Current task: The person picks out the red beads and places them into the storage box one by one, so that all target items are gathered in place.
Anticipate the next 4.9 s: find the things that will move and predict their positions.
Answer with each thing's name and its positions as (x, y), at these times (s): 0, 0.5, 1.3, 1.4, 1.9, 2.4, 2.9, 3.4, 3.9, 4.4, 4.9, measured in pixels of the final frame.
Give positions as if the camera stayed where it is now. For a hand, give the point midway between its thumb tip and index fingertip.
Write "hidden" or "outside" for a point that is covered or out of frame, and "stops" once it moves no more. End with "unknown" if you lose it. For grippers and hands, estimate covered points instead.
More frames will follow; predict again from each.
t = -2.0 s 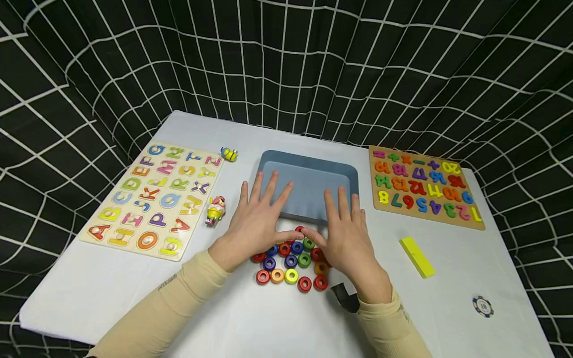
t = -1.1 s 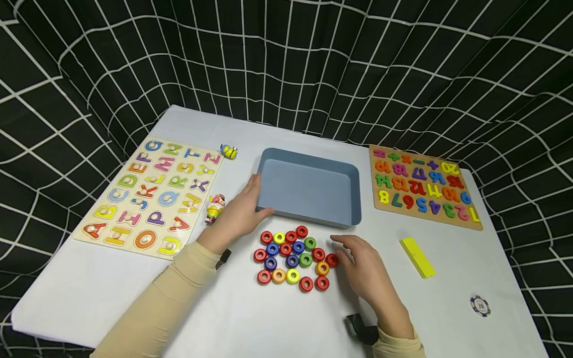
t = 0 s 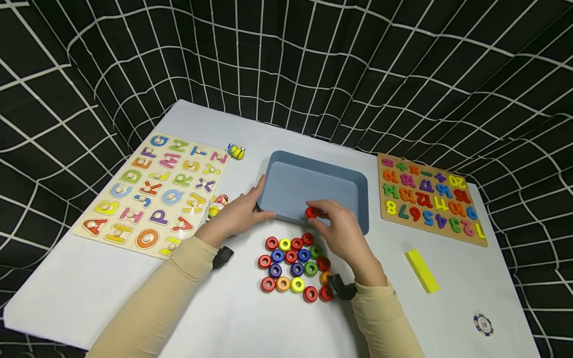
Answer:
red ring bead: (311, 213) (285, 201) (281, 200) stops
red ring bead: (323, 264) (323, 264) (323, 264) (323, 264) (324, 262) (321, 219) (292, 209) stops
right hand: (313, 215) (290, 200) (336, 247) (334, 256) (329, 262) (325, 220) (302, 204) (327, 223) (339, 285) (328, 289) (333, 283)

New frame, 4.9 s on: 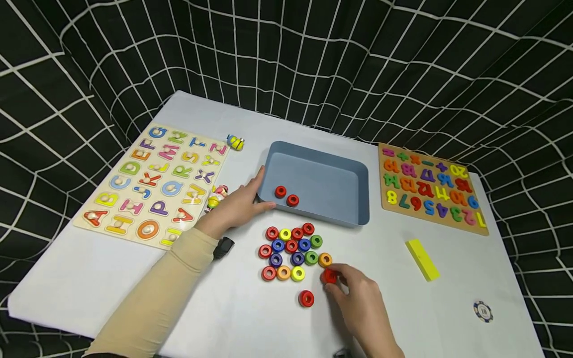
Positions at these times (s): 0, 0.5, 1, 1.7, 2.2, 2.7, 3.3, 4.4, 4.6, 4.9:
red ring bead: (329, 276) (317, 201) (303, 201) stops
red ring bead: (306, 298) (306, 298) (306, 298) (306, 298) (302, 298) (331, 215) (318, 208) stops
red ring bead: (308, 229) (308, 229) (308, 229) (308, 229) (308, 229) (308, 229) (308, 229) (307, 229) (307, 229) (320, 220)
right hand: (333, 273) (321, 202) (320, 200) (308, 296) (307, 297) (337, 217) (331, 199) (311, 229) (311, 229) (326, 220)

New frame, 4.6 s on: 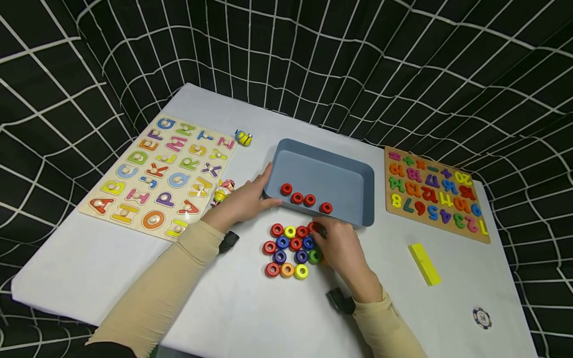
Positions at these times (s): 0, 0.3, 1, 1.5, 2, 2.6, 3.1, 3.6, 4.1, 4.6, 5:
red ring bead: (312, 228) (327, 220) (345, 210) stops
red ring bead: (302, 232) (302, 232) (302, 232) (302, 232) (302, 232) (300, 232) (311, 209) (322, 190) (317, 193) stops
right hand: (317, 228) (332, 220) (355, 207) (345, 210) (306, 230) (302, 233) (316, 210) (328, 188) (333, 188) (304, 229) (296, 246)

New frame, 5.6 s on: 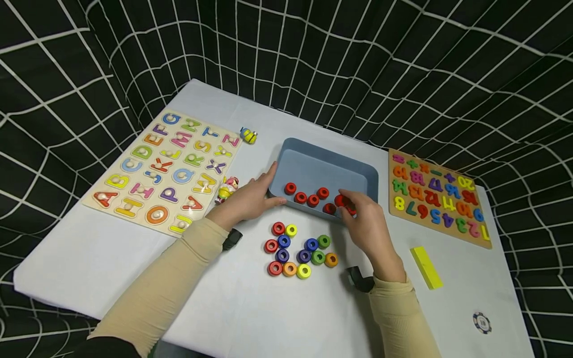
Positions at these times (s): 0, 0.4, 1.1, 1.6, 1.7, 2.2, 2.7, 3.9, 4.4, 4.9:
red ring bead: (278, 229) (278, 229) (278, 229) (276, 230) (276, 230) (283, 216) (353, 189) stops
red ring bead: (270, 247) (270, 247) (270, 247) (270, 247) (270, 247) (270, 247) (270, 247) (270, 247) (269, 246) (287, 211)
right hand: (344, 201) (344, 193) (317, 200) (281, 230) (280, 231) (289, 217) (358, 188) (327, 198) (273, 248) (291, 213)

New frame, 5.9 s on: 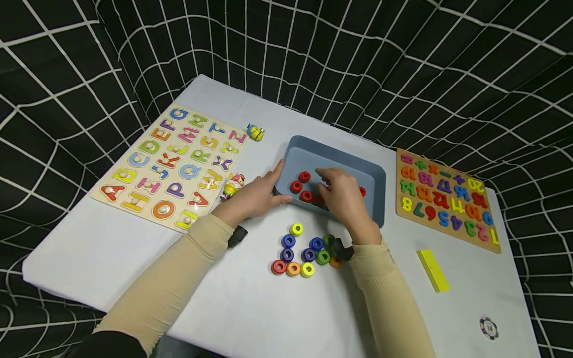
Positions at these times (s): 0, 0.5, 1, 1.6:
red ring bead: (278, 266) (278, 266) (276, 265) (318, 187)
right hand: (321, 178) (282, 245) (280, 268) (319, 192)

